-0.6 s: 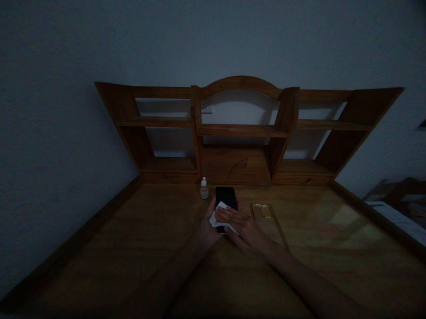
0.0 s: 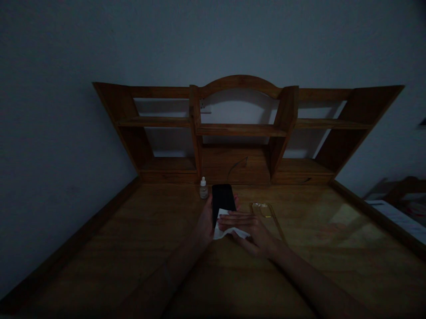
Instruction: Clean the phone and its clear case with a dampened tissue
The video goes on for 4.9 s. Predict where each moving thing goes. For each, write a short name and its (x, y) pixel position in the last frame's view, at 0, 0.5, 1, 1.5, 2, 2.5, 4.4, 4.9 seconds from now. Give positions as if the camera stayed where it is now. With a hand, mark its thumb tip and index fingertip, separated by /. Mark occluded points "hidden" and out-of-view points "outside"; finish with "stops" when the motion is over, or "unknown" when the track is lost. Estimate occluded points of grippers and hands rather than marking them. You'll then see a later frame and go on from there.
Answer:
white smartphone: (224, 208) (226, 207) (233, 212) (233, 212) (229, 209) (234, 214) hidden (225, 205)
white tissue: (227, 225) (235, 221) (241, 198) (242, 195) (237, 217) (244, 194) (222, 227) (236, 225)
left hand: (217, 193)/(234, 195) (218, 193)/(235, 194) (225, 195)/(240, 198) (225, 196)/(239, 199) (221, 195)/(239, 200) (227, 197)/(241, 200) unknown
right hand: (234, 237)/(220, 229) (241, 232)/(228, 222) (244, 210)/(235, 196) (245, 206)/(238, 191) (243, 225)/(230, 215) (247, 205)/(240, 191) (232, 241)/(216, 231) (245, 235)/(229, 227)

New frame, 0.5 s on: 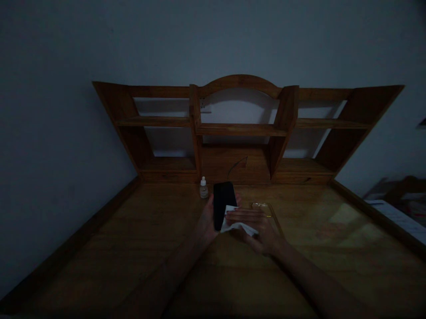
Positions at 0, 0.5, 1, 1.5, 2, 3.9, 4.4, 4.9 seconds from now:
white smartphone: (226, 206) (233, 212) (233, 212) (229, 209) (234, 214) hidden (225, 205) (231, 211)
white tissue: (235, 221) (241, 197) (242, 194) (237, 216) (244, 193) (222, 226) (236, 225) (240, 199)
left hand: (218, 193)/(236, 194) (225, 195)/(240, 198) (225, 196)/(239, 199) (221, 195)/(239, 200) (227, 197)/(241, 200) unknown
right hand: (241, 231)/(228, 222) (244, 209)/(235, 195) (245, 205)/(238, 190) (243, 224)/(230, 215) (247, 204)/(240, 191) (232, 241)/(216, 231) (245, 235)/(229, 226) (245, 212)/(235, 198)

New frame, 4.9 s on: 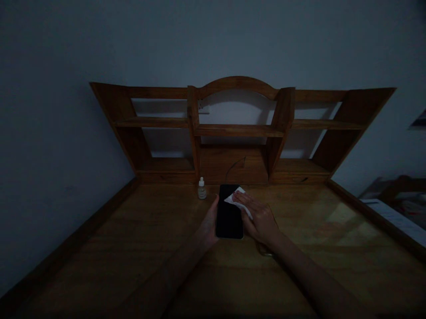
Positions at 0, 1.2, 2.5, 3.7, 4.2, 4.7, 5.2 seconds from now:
white tissue: (238, 199) (224, 215) (233, 201) (233, 199) (237, 198) (231, 214) (226, 211)
right hand: (243, 212)/(233, 198) (232, 228)/(219, 214) (238, 212)/(229, 199) (238, 212)/(228, 197) (242, 210)/(233, 197) (240, 226)/(226, 215) (234, 222)/(222, 209)

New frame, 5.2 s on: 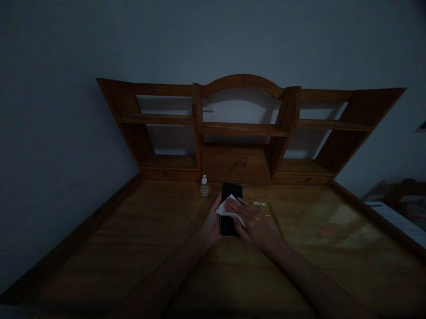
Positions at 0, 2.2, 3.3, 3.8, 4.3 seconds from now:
white tissue: (229, 208) (221, 217) (230, 218) stops
right hand: (236, 219)/(225, 206) (229, 229)/(216, 216) (239, 229)/(225, 219) (238, 231)/(222, 223) (237, 230)/(223, 220)

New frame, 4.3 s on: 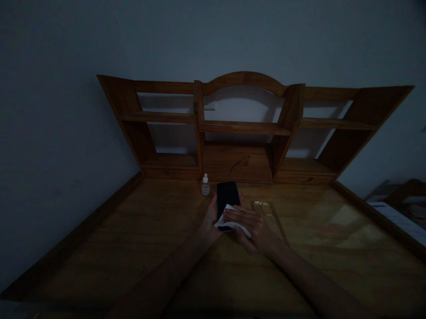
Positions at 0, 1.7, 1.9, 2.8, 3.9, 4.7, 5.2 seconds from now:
white tissue: (229, 219) (250, 191) (240, 198) (236, 198) (234, 205) (227, 208) (226, 224)
right hand: (238, 229)/(224, 219) (250, 203)/(244, 194) (242, 206)/(234, 194) (242, 209)/(234, 196) (240, 216)/(231, 202) (234, 221)/(224, 204) (237, 233)/(221, 222)

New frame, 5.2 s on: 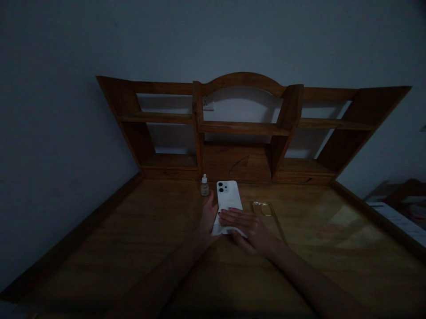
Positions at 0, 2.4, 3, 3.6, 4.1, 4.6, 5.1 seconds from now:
white smartphone: hidden hidden (229, 209) (221, 205) (234, 215) (239, 225) (240, 229)
white tissue: (225, 224) (239, 194) (230, 201) (225, 211) (240, 194) (248, 197) (240, 200)
right hand: (236, 233)/(220, 223) (244, 211)/(235, 196) (239, 217)/(228, 201) (235, 223)/(222, 207) (245, 207)/(237, 190) (252, 200)/(245, 190) (247, 203)/(237, 194)

